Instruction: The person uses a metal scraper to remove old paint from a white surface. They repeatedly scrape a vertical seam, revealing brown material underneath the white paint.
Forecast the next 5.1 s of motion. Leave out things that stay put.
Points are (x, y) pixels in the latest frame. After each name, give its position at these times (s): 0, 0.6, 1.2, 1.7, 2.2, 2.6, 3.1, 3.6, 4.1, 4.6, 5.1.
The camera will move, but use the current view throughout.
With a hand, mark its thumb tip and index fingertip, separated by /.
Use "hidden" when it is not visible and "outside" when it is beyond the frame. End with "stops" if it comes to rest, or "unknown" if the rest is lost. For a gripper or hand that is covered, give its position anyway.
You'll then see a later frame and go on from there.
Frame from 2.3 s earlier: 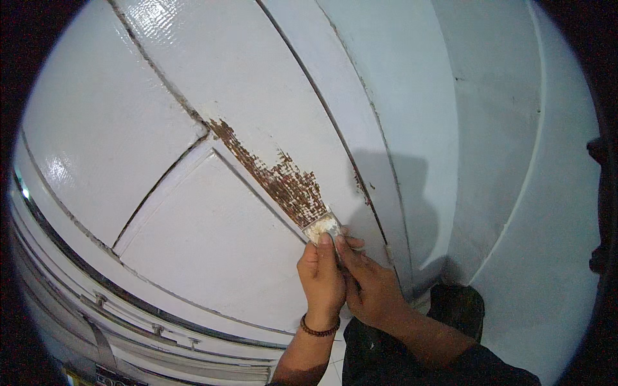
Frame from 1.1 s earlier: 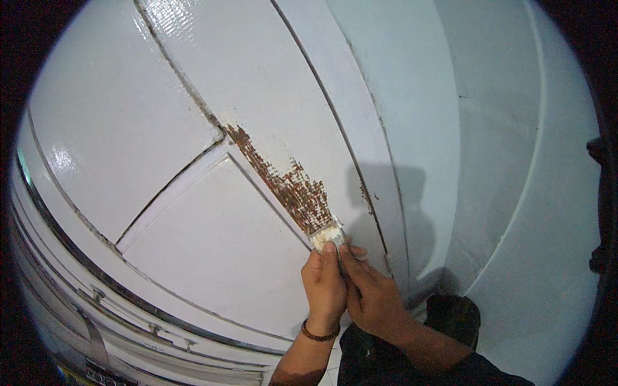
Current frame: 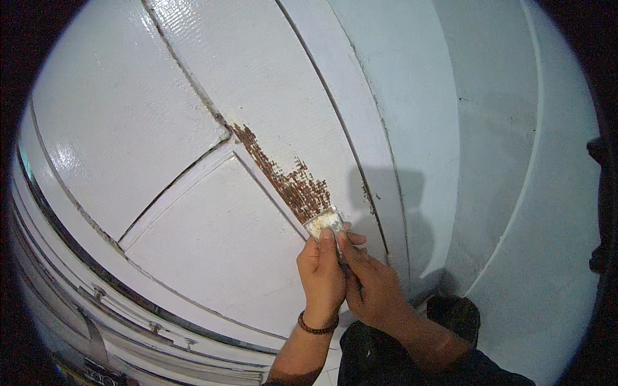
metal paint scraper: (327, 229) (327, 226) (326, 223) (325, 220) (319, 206) (395, 257) (417, 269) (444, 255) (465, 275) (430, 280) (362, 234)
left hand: (326, 233)/(345, 231) (324, 227)/(345, 228) (324, 223)/(345, 225) (322, 219)/(343, 222) (318, 212)/(341, 213) (312, 251)/(305, 225) (357, 239)/(341, 201) (383, 249)/(373, 213) (410, 278)/(403, 254) (365, 283)/(363, 261) (251, 189)/(231, 156)
right hand: (348, 277)/(345, 234) (346, 273)/(344, 229) (343, 271)/(342, 227) (342, 267)/(340, 225) (340, 258)/(338, 214) (400, 290)/(406, 256) (422, 300)/(423, 272) (447, 288)/(448, 261) (466, 303)/(469, 274) (433, 309)/(436, 278) (369, 269)/(373, 230)

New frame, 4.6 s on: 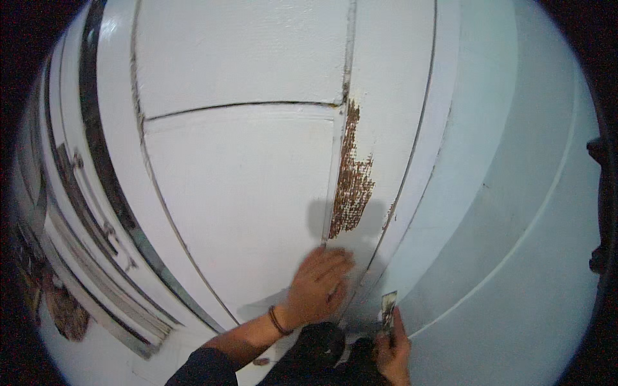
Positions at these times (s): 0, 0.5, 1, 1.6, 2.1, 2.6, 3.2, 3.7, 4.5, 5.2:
metal paint scraper: (388, 310) (364, 242) (360, 236) (340, 249) (339, 247) (338, 246) (340, 242) stops
left hand: (343, 284)/(353, 264) (317, 153)/(324, 118) (324, 149)/(323, 113) (314, 152)/(319, 112) (315, 153)/(319, 114) (315, 154)/(319, 115) (314, 156)/(319, 119) (315, 156)/(318, 120) (317, 160)/(321, 123) (317, 161)/(320, 124)
right hand: (381, 335)/(394, 311) (354, 273)/(374, 242) (350, 261)/(376, 230) (331, 267)/(352, 241) (330, 265)/(352, 239) (329, 266)/(349, 240) (331, 262)/(353, 235) (334, 256)/(357, 229) (332, 264)/(356, 236) (333, 261)/(357, 233)

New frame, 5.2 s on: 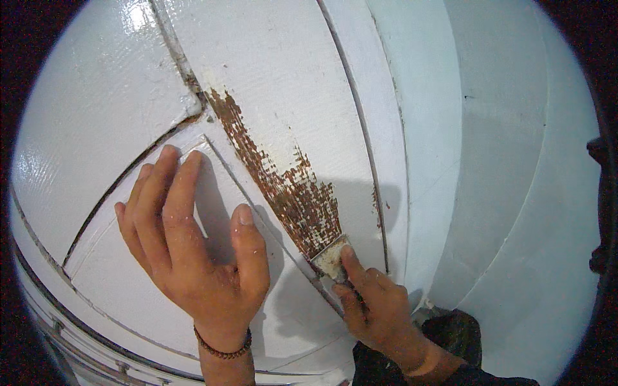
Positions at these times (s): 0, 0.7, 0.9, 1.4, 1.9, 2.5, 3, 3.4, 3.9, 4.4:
metal paint scraper: (335, 263) (332, 253) (335, 257) (336, 256) (343, 244) (352, 253) (348, 242) (348, 241) (343, 213) (339, 203)
left hand: (228, 207)/(196, 158) (229, 208)/(195, 157) (230, 210)/(198, 158) (233, 211)/(200, 160) (232, 207)/(198, 161) (237, 212)/(205, 164) (240, 210)/(207, 160) (239, 212)/(205, 165) (246, 208)/(215, 158) (244, 212)/(212, 166)
right hand: (339, 292)/(346, 247) (335, 285)/(344, 236) (336, 285)/(346, 239) (339, 285)/(346, 240) (350, 275)/(351, 231) (353, 276)/(355, 231) (352, 266)/(355, 218) (349, 264)/(354, 217) (352, 246)/(356, 194) (347, 240)/(350, 185)

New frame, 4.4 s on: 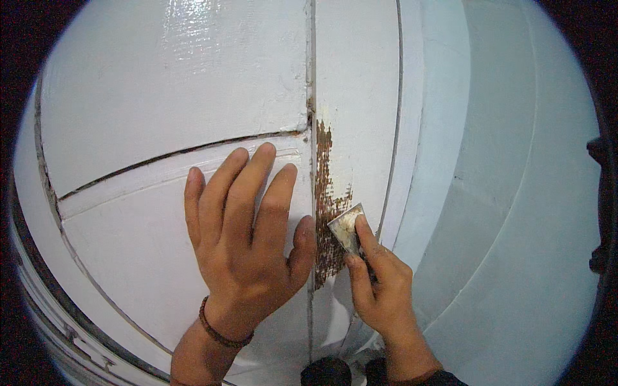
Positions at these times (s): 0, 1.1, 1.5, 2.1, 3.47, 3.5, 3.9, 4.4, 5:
metal paint scraper: (350, 233) (342, 323) (358, 340) (387, 341) (334, 257) (334, 256) (328, 253) stops
left hand: (292, 218)/(290, 174) (314, 232)/(304, 171) (341, 274)/(349, 226) (352, 346)/(348, 332) (337, 256)/(350, 250) (338, 257)/(349, 251) (335, 252)/(347, 248) stops
right hand: (349, 262)/(362, 221) (344, 340)/(349, 314) (357, 356)/(362, 332) (390, 353)/(382, 350) (345, 324)/(355, 288) (344, 324)/(355, 288) (341, 317)/(348, 285) (343, 319)/(353, 284) (348, 318)/(350, 285)

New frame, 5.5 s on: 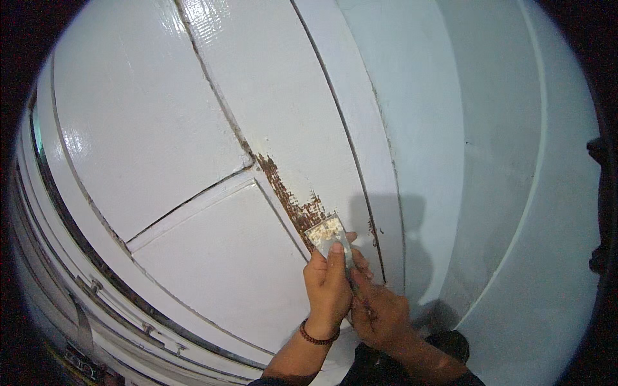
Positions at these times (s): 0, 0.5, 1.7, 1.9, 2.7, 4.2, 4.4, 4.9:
metal paint scraper: (331, 240) (333, 235) (330, 237) (330, 235) (335, 241) (334, 229) (335, 238) (354, 280)
left hand: (336, 241)/(351, 236) (336, 236)/(353, 231) (333, 239)/(352, 234) (334, 237)/(351, 233) (339, 241)/(355, 238) (336, 232)/(355, 227) (337, 235)/(355, 232) (357, 283)/(369, 283)
right hand: (353, 301)/(354, 269) (356, 297)/(356, 267) (352, 301)/(354, 268) (352, 300)/(354, 266) (358, 299)/(359, 270) (356, 294)/(359, 260) (356, 297)/(359, 264) (370, 326)/(371, 301)

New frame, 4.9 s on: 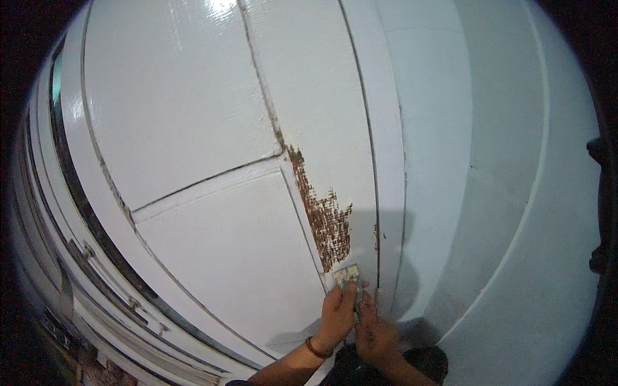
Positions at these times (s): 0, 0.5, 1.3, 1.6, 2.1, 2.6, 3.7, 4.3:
metal paint scraper: (349, 281) (352, 290) (349, 280) (349, 279) (347, 278) (347, 280) (347, 267) (345, 267)
left hand: (352, 284)/(363, 286) (351, 296)/(366, 293) (350, 287)/(365, 286) (350, 288)/(365, 287) (349, 285)/(366, 284) (350, 284)/(365, 284) (350, 273)/(366, 272) (348, 272)/(365, 271)
right hand: (359, 327)/(362, 303) (360, 331)/(364, 306) (353, 321)/(360, 294) (353, 322)/(359, 293) (354, 322)/(358, 294) (352, 321)/(357, 291) (358, 314)/(360, 285) (356, 314)/(358, 284)

